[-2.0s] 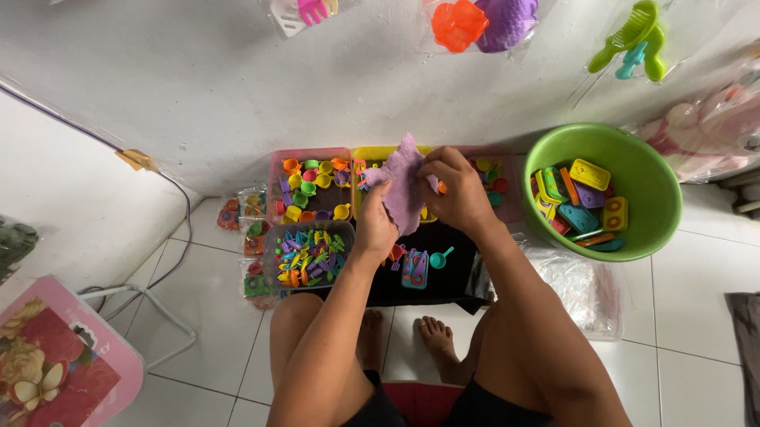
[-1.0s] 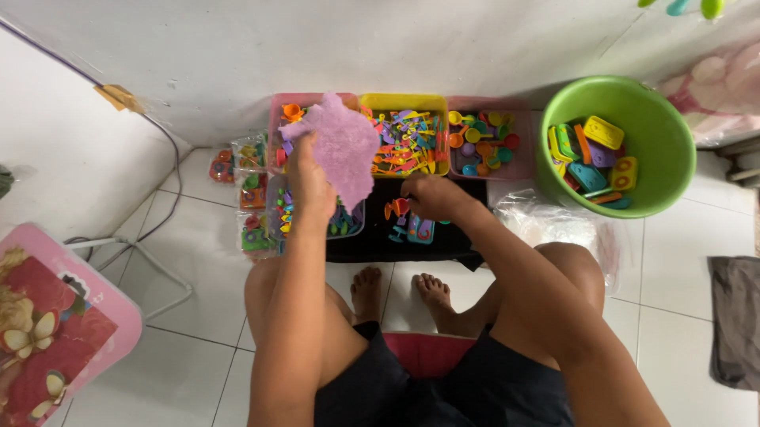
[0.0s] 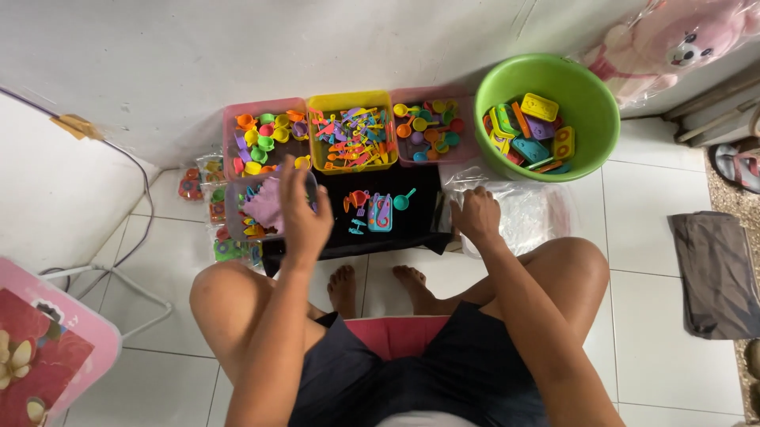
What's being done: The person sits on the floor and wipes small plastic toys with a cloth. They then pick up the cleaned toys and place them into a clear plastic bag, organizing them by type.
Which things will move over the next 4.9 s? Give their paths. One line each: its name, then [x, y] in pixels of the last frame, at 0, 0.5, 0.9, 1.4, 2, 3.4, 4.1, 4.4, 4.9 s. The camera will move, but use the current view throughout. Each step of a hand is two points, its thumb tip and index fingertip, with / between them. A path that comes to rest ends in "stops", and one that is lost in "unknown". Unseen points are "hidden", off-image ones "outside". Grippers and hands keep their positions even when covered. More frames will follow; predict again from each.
clear plastic bag: [451, 213] [422, 219] [405, 229] [410, 231] [362, 214] [326, 211] [353, 217] [364, 219] [385, 208]
teal toy stove: [380, 213] [380, 213] [380, 213] [380, 213] [380, 213] [372, 215] [395, 191] [416, 161] [397, 193]
left hand: [320, 188]/[307, 165] [406, 230]/[378, 181] [400, 220]/[393, 205] [377, 209]/[380, 197] [293, 197]/[287, 190] [311, 207]/[317, 201] [341, 207]/[343, 201] [359, 210]/[361, 206] [382, 209]/[383, 194]
right hand: [451, 205]/[466, 200] [439, 222]/[441, 228] [421, 215]/[421, 213] [421, 198]/[421, 200] [413, 234]/[414, 225] [373, 238]/[374, 192] [390, 199]/[399, 183] [413, 172]/[430, 136] [371, 215]/[393, 203]

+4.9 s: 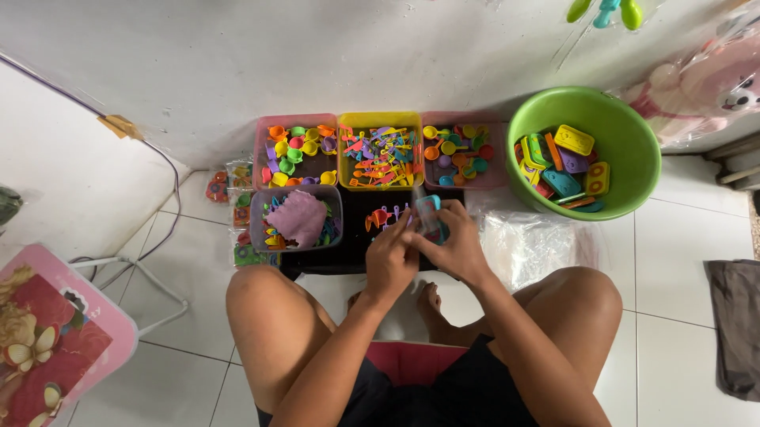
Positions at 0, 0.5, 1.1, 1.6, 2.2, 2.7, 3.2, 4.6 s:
clear plastic bag: [418, 231] [415, 251] [437, 241] [430, 245] [432, 250] [435, 249] [438, 251] [426, 244]
teal toy stove: [431, 217] [429, 224] [459, 190] [445, 203] [448, 216] [444, 224] [441, 228] [423, 225]
left hand: [414, 232]/[417, 217] [416, 228]/[409, 203] [424, 243]/[427, 237] [424, 239]/[425, 233] [427, 241]/[428, 239] [429, 247]/[432, 240] [433, 249]/[434, 240] [411, 225]/[412, 216]
right hand: [404, 238]/[426, 227] [430, 228]/[430, 228] [468, 196]/[466, 188] [454, 206]/[453, 201] [454, 210]/[459, 213] [445, 223]/[451, 215] [447, 228]/[448, 216] [433, 219]/[430, 219]

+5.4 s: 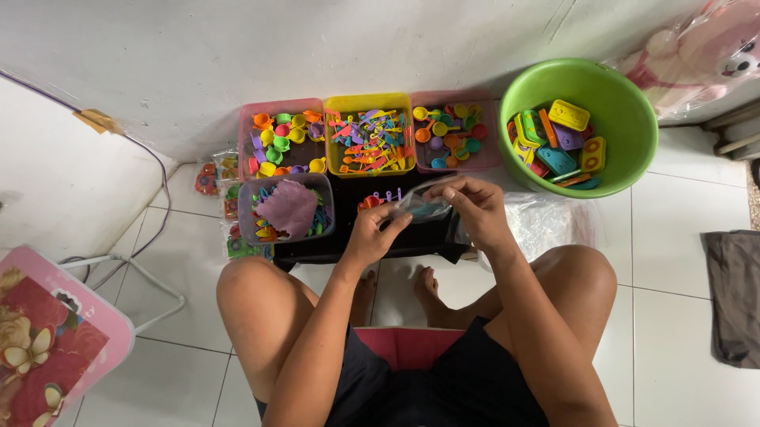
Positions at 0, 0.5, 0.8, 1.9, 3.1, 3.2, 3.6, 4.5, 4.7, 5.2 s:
clear plastic bag: [424, 204] [421, 199] [420, 200] [341, 182] [401, 170] [399, 169] [394, 145] stops
teal toy stove: [424, 210] [418, 211] [416, 212] [345, 222] [396, 207] [390, 218] [381, 183] [382, 190] [382, 187] [392, 182]
small teal toy pieces: hidden hidden hidden hidden hidden hidden [459, 98] [394, 125] [397, 143] [401, 141]
left hand: [409, 218]/[413, 212] [400, 214]/[406, 206] [401, 211]/[409, 202] [322, 187]/[334, 180] [396, 171]/[400, 150] [390, 165]/[394, 159] [384, 154]/[385, 149] [389, 156]/[391, 153] [386, 152]/[388, 149] [393, 162]/[386, 135]
right hand: [444, 191]/[438, 194] [425, 203]/[422, 200] [427, 199]/[421, 199] [372, 238]/[364, 232] [417, 172]/[409, 178] [421, 166]/[412, 171] [466, 108]/[478, 80] [413, 128]/[409, 119] [414, 119]/[436, 70] [401, 153]/[402, 147]

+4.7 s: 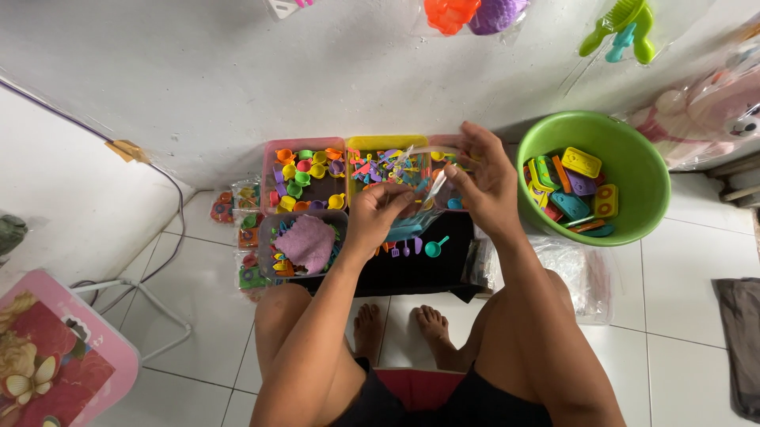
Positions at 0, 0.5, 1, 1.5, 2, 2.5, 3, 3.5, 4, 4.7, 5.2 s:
clear plastic bag: [418, 193] [418, 191] [439, 197] [429, 184] [428, 167] [434, 158] [436, 165] [441, 164] [439, 157] [437, 153] [390, 187]
teal toy stove: [406, 227] [417, 223] [423, 236] [418, 227] [418, 220] [420, 218] [421, 217] [419, 214] [417, 212] [417, 212] [390, 225]
small teal toy pieces: [423, 186] [427, 185] [442, 174] hidden hidden hidden hidden hidden hidden hidden hidden
left hand: [412, 194]/[413, 191] [420, 204]/[413, 178] [417, 232]/[423, 221] [413, 223]/[416, 218] [409, 217]/[412, 206] [410, 216]/[414, 202] [411, 215]/[416, 200] [408, 211]/[413, 199] [406, 208]/[410, 202] [403, 207]/[408, 199] [388, 187]/[398, 177]
right hand: [443, 167]/[465, 124] [426, 195]/[428, 190] [449, 171]/[443, 171] [428, 192]/[428, 182] [428, 196]/[426, 190] [427, 194]/[429, 184] [427, 196]/[432, 181] [424, 198]/[428, 188] [426, 200]/[425, 189] [428, 185]/[424, 181] [419, 227]/[421, 206]

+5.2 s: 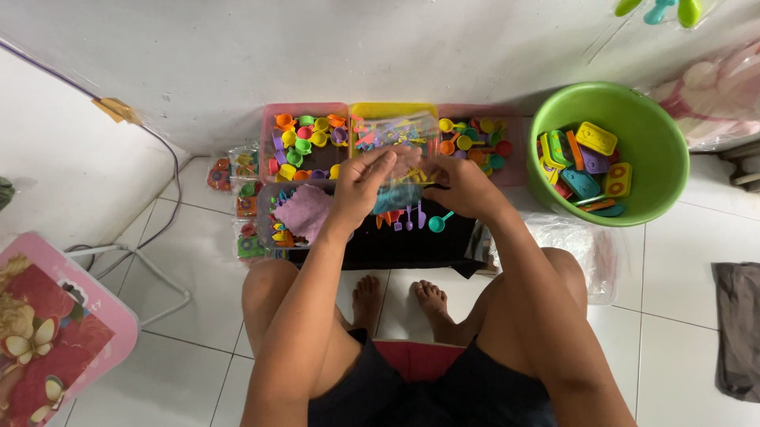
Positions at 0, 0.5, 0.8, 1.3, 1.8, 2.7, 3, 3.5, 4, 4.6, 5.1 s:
clear plastic bag: [398, 157] [379, 157] [373, 155] [400, 156] [432, 181] [432, 173] [435, 181] [437, 190] [436, 194] stops
teal toy stove: [395, 197] [379, 189] [373, 185] [391, 202] [417, 217] [409, 214] [414, 221] [418, 221] stops
small orange toy piece: [379, 221] [379, 215] [380, 212] [451, 151] [468, 142] [505, 122] [466, 143] [463, 154] hidden hidden hidden
left hand: [396, 155]/[407, 145] [370, 140]/[381, 131] [359, 135]/[374, 125] [377, 146]/[384, 114] [420, 171]/[439, 154] [420, 174]/[429, 170] [428, 187]/[437, 185] [427, 190]/[435, 173] [428, 191]/[438, 172] [423, 175]/[435, 165] [419, 172]/[434, 167]
right hand: [425, 200]/[428, 178] [391, 224]/[384, 223] [385, 216]/[382, 210] [459, 154]/[458, 134] [455, 145]/[458, 158] [494, 130]/[511, 114] [465, 149]/[468, 137] [449, 167]/[452, 153] [446, 170]/[450, 159] [449, 165]/[451, 155] [433, 173]/[437, 165]

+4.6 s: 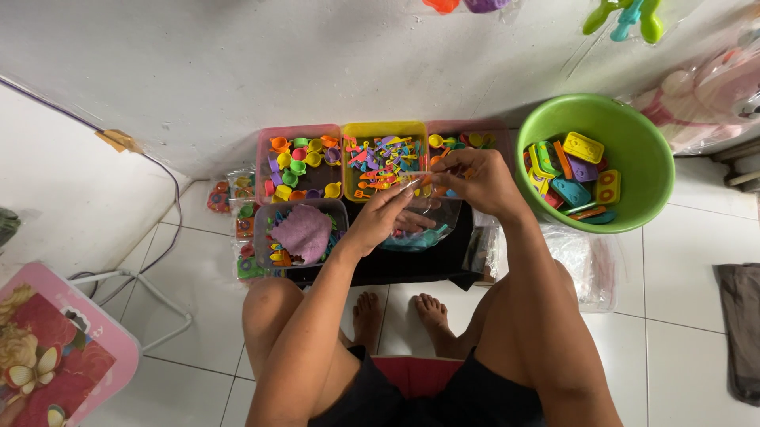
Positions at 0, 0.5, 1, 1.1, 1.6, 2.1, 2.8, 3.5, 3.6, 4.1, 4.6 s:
clear plastic bag: [423, 211] [419, 214] [409, 192] [410, 192] [427, 193] [430, 180] [429, 171] [435, 163] [434, 159] [412, 139] [406, 145]
teal toy stove: [411, 238] [410, 236] [407, 220] [409, 215] [419, 231] [425, 216] [418, 222] [424, 218] [424, 216] [419, 210] [420, 208]
small orange toy piece: hidden hidden [409, 169] [408, 170] [420, 179] [421, 178] [413, 185] [422, 179] [419, 188] [409, 182] [409, 183]
left hand: [410, 192]/[422, 181] [406, 189]/[421, 184] [396, 174]/[412, 157] [396, 177]/[409, 154] [415, 207]/[426, 191] [416, 214]/[425, 204] [417, 208]/[421, 190] [417, 213]/[424, 197] [415, 213]/[421, 196] [411, 202]/[412, 188] [408, 200]/[407, 191]
right hand: [434, 182]/[436, 172] [419, 190]/[422, 182] [424, 175]/[425, 165] [426, 172]/[425, 165] [434, 163]/[433, 161] [431, 163]/[427, 166] [426, 174]/[424, 174] [440, 158]/[432, 160] [430, 168]/[429, 162] [422, 192]/[426, 179] [418, 193]/[424, 190]

